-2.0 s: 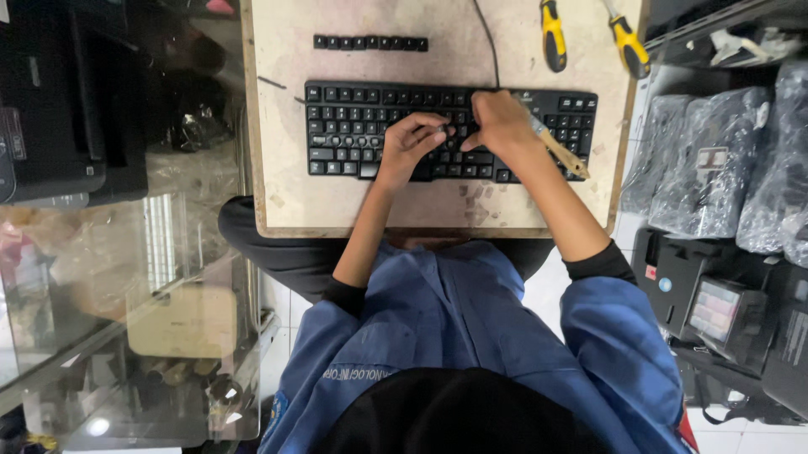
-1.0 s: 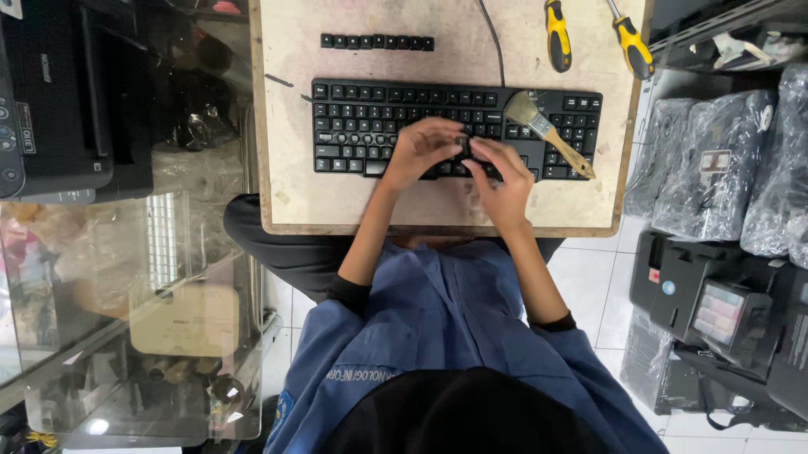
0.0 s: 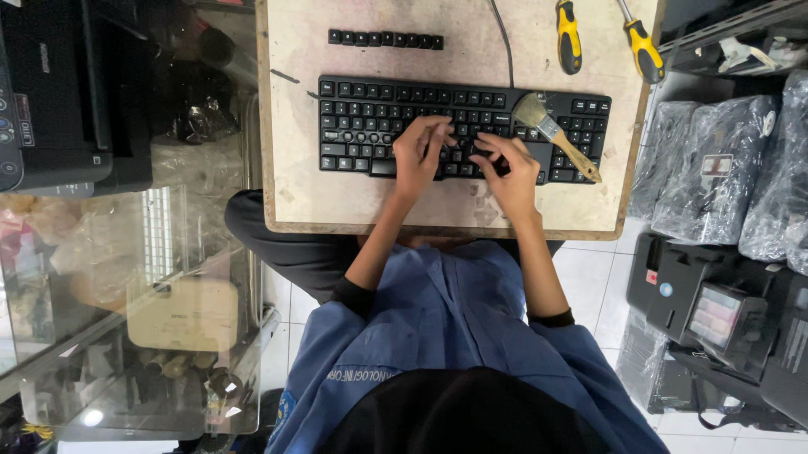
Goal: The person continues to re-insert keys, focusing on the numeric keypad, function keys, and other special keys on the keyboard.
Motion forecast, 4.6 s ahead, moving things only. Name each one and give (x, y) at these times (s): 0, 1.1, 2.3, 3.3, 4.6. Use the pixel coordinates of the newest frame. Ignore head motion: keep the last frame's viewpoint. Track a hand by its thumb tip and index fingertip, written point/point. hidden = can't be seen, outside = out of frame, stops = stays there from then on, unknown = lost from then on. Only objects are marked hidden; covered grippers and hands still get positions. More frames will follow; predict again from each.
left hand: (438, 127)/(449, 118) (442, 126)/(454, 120) (450, 121)/(455, 120) (452, 124)/(454, 125) (425, 59)/(434, 31)
right hand: (471, 152)/(478, 134) (465, 147)/(466, 138) (482, 202)/(487, 203) (572, 180)/(569, 189) (463, 119)/(454, 119)

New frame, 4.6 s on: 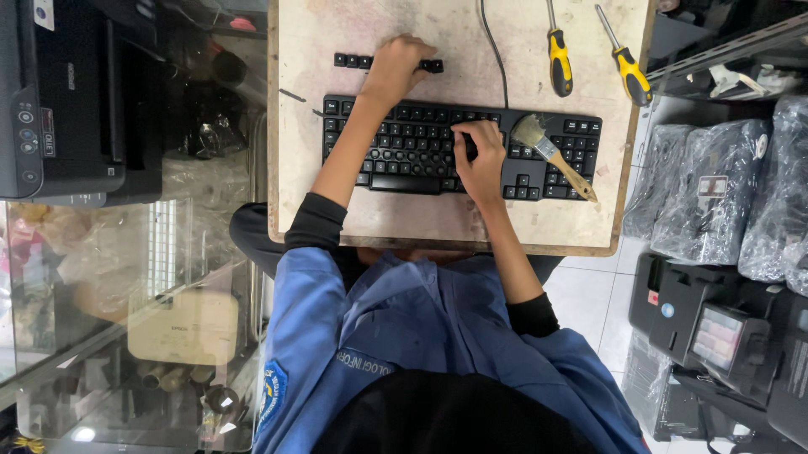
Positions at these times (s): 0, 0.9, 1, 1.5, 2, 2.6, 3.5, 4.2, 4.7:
wooden-handled paintbrush: (553, 154) (553, 154) (547, 148) (556, 161) (520, 169) (497, 165) (487, 167) (490, 178) (495, 165)
black keycap: (437, 66) (383, 98) (387, 122) (424, 139) (425, 144) (438, 141) hidden (440, 135) (445, 139)
black keycap: (424, 64) (376, 84) (381, 109) (422, 127) (423, 131) hidden hidden hidden hidden
left hand: (425, 78)/(434, 52) (377, 94)/(386, 71) (374, 111)/(390, 98) (413, 134)/(431, 114) (417, 138)/(432, 119) (440, 147)/(444, 128) (443, 145)/(450, 132) (443, 145)/(445, 138) (449, 146)/(448, 139)
right hand: (460, 132)/(451, 132) (506, 141)/(502, 135) (533, 150)/(544, 139) (559, 168)/(574, 153) (493, 168)/(491, 168) (468, 146)/(467, 135) (463, 148)/(467, 134) (458, 160)/(451, 170) (471, 143)/(468, 139)

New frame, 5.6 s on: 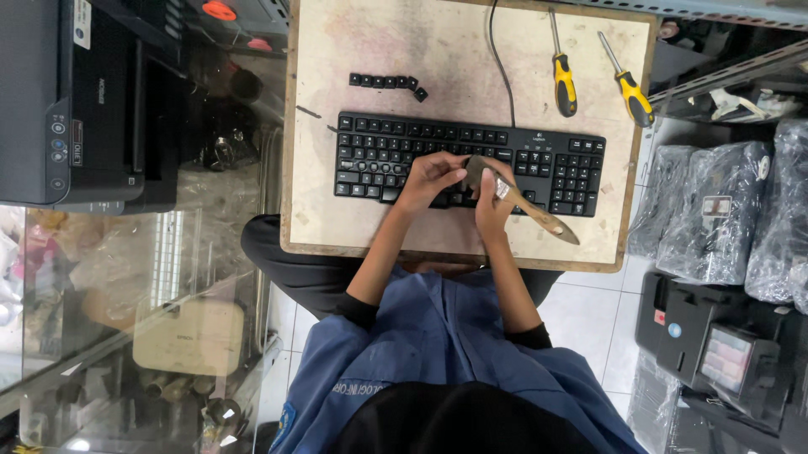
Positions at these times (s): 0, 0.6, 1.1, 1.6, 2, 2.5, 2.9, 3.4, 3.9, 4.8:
wooden-handled paintbrush: (518, 199) (525, 194) (532, 193) (530, 199) (519, 205) (522, 210) (513, 219) (514, 210) (514, 207) (545, 177)
right hand: (489, 170)/(480, 161) (498, 168)/(478, 163) (505, 169)/(496, 167) (520, 176)/(487, 162) (514, 178)/(490, 169) (515, 183)/(506, 189) (503, 195)/(485, 198) (492, 174)/(495, 184) (504, 178)/(481, 201) (509, 181)/(493, 188)

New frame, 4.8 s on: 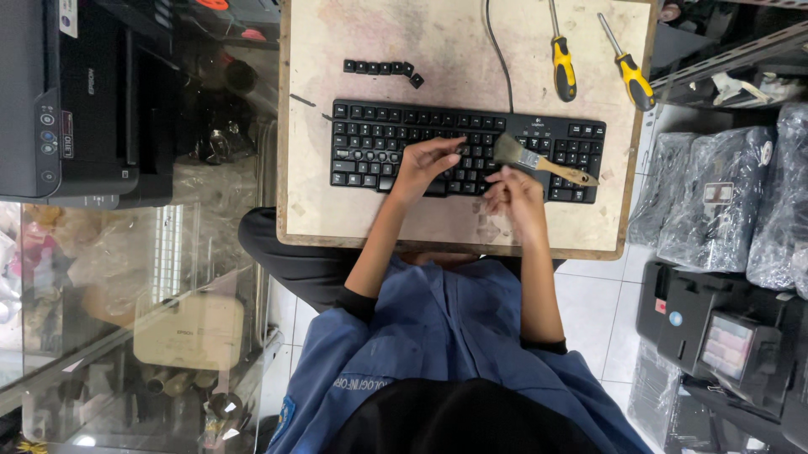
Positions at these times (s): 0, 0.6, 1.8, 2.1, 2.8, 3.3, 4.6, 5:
black keycap: (461, 150) (453, 171) stops
black keycap: hidden (441, 170) (436, 148) stops
left hand: (460, 157)/(463, 139) (452, 178)/(459, 156) (432, 154)/(434, 139) (427, 148)/(430, 132) (425, 148)/(429, 133) (432, 154)/(433, 137) stops
right hand: (506, 168)/(490, 176) (451, 180)/(457, 160) (452, 166)/(452, 155) (453, 165)/(454, 154) (452, 167)/(455, 155) (453, 164)/(453, 155) (452, 169)/(461, 157) (459, 163)/(468, 148)

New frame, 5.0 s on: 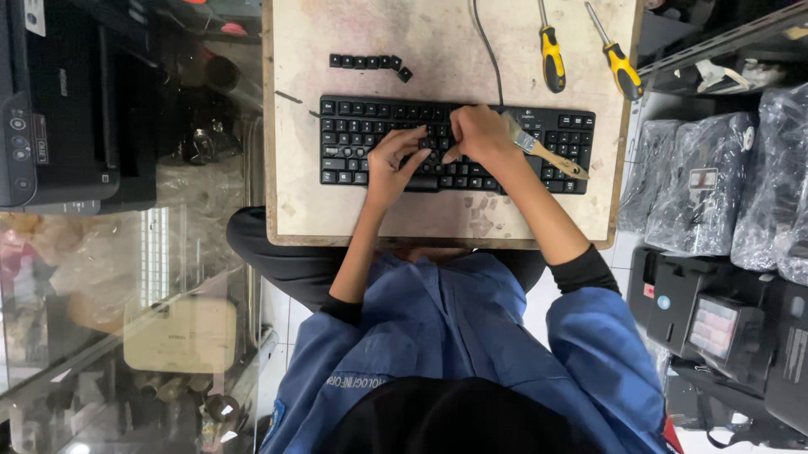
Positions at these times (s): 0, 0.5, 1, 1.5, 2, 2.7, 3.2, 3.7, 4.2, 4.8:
left hand: (426, 148)/(426, 128) (427, 149)/(429, 130) (420, 143)/(418, 125) (412, 139)/(415, 126) (419, 143)/(425, 138) (429, 153)/(422, 139) (429, 151)/(428, 134) (420, 143)/(425, 138) (427, 151)/(426, 135) (426, 151)/(420, 133)
right hand: (451, 156)/(460, 141) (433, 152)/(427, 142) (433, 151)/(432, 147) (435, 157)/(434, 158) (434, 156)/(433, 160) (436, 160)/(446, 150) (440, 164)/(447, 139) (439, 159)/(446, 141) (442, 156)/(446, 142) (435, 163)/(444, 139)

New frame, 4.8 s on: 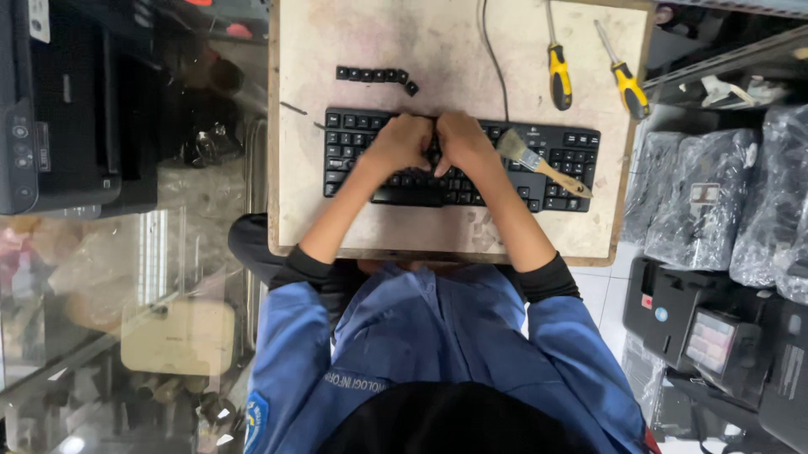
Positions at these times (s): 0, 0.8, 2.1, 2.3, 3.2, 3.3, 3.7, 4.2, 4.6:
wooden-handled paintbrush: (543, 165) (543, 165) (543, 165) (543, 165) (540, 162) (546, 165) (503, 193) (507, 173) (515, 186)
pair of black keycaps: (407, 82) (406, 84) (410, 88) (411, 87) (407, 125) (409, 127) (411, 133) (424, 141) (435, 160)
left hand: (430, 165)/(424, 147) (386, 84)/(408, 69) (409, 99)/(420, 59) (412, 100)/(424, 59) (396, 128)/(409, 109) (397, 128)/(410, 109) (402, 133)/(414, 114) (418, 145)/(426, 124) (434, 163)/(437, 142)
right hand: (438, 176)/(448, 151) (434, 175)/(447, 151) (436, 176)/(447, 152) (436, 176)/(447, 152) (524, 169)/(532, 155) (538, 175)/(552, 162) (519, 200)/(496, 192) (483, 174)/(478, 169) (498, 185)/(495, 172)

